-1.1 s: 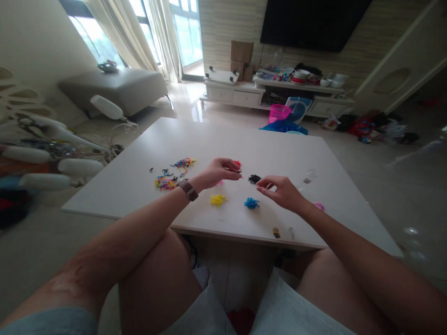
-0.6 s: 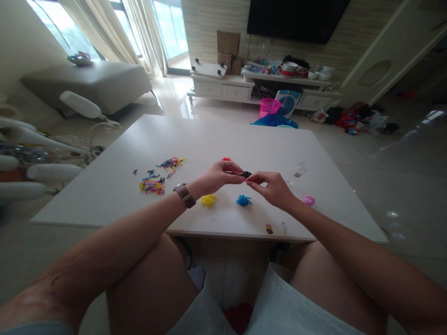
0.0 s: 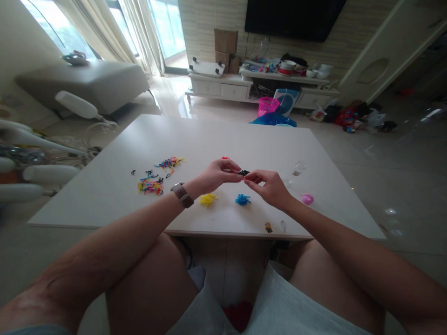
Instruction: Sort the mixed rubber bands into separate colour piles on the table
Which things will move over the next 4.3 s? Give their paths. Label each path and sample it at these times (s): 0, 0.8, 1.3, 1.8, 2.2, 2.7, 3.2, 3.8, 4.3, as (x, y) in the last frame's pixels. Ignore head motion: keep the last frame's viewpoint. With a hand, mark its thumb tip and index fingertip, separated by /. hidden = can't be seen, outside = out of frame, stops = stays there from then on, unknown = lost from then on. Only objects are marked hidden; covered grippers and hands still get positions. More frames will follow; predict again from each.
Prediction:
left hand: (242, 178)/(238, 172) (243, 178)/(238, 172) (242, 179)/(238, 172) (235, 177)/(229, 169) (234, 181)/(230, 173) (235, 180)/(231, 173) (245, 181)/(241, 175) (242, 177)/(238, 171) (239, 177)/(234, 171)

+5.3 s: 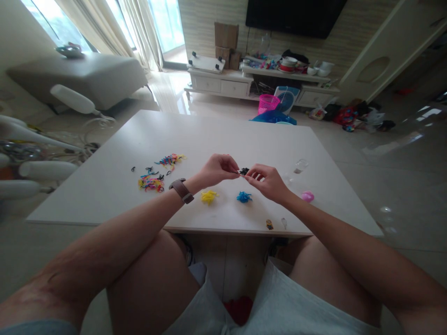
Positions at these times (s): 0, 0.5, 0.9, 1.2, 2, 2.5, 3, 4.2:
red rubber band: (242, 175) (242, 171) (247, 175) (250, 175) (226, 161) hidden hidden hidden
left hand: (243, 178)/(237, 172) (238, 172)/(232, 167) (235, 172)/(229, 167) (221, 159)/(217, 156) (224, 168)/(219, 164) (243, 177)/(239, 173) (242, 178)/(237, 173) (243, 178)/(239, 176)
right hand: (245, 177)/(246, 180) (250, 172)/(250, 176) (250, 174)/(251, 178) (251, 174)/(253, 177) (228, 161)/(230, 164) (243, 177)/(241, 177) (252, 170)/(250, 172) (238, 183)/(237, 182)

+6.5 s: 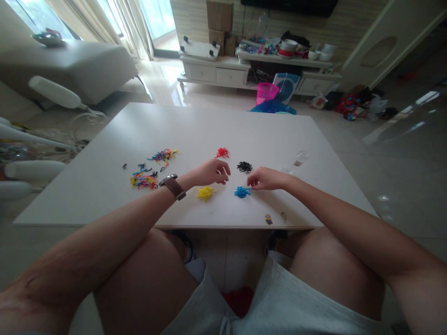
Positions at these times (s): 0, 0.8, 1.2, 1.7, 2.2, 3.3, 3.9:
red rubber band: hidden hidden hidden (163, 169) (204, 171) (224, 163) hidden
left hand: (228, 180)/(229, 178) (154, 165)/(149, 162) (160, 172)/(158, 168) (165, 173)/(164, 171) (203, 173)/(202, 173) (219, 169)/(224, 168) (183, 154)/(183, 147)
right hand: (253, 188)/(249, 189) (253, 188)/(250, 189) (253, 189)/(251, 190) (254, 186)/(251, 187) (245, 182)/(243, 182) (257, 169)/(252, 166) (257, 172)/(252, 170)

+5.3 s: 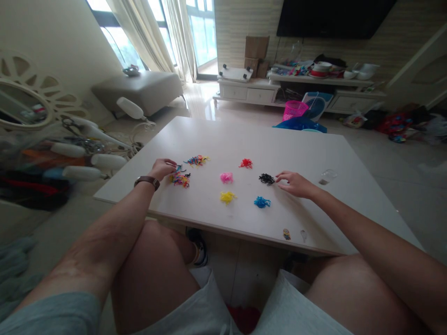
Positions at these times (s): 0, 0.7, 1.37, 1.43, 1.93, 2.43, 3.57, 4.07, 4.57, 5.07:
left hand: (179, 171)/(177, 166) (177, 169)/(175, 163) (179, 172)/(178, 167) (179, 172)/(178, 166) (179, 171)/(179, 168) (165, 173)/(166, 168) (186, 168)/(185, 165) (189, 172)/(192, 167) unknown

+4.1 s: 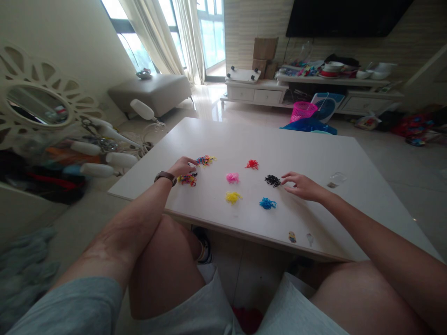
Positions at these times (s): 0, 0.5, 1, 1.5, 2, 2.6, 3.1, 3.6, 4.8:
right hand: (285, 187)/(281, 187) (285, 188)/(281, 187) (286, 188)/(281, 188) (285, 188)/(281, 188) (285, 190)/(281, 189) (285, 191)/(281, 190) (285, 190)/(281, 190) (285, 190)/(281, 190) (269, 190)/(266, 194)

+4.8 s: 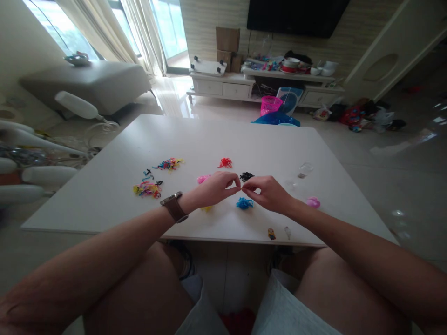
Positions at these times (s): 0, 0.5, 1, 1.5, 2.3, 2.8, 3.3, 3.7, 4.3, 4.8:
yellow rubber band: (241, 190) (241, 190) (239, 190) (237, 189) (238, 191) (239, 189) (236, 189) (217, 193) hidden hidden
left hand: (239, 189)/(238, 190) (239, 190)/(238, 192) (235, 190)/(233, 192) (232, 190)/(230, 192) (235, 191)/(234, 194) (235, 190)/(233, 192) (230, 190)/(228, 192) (218, 192)/(216, 194) (214, 184)/(215, 192) (235, 179)/(242, 187)

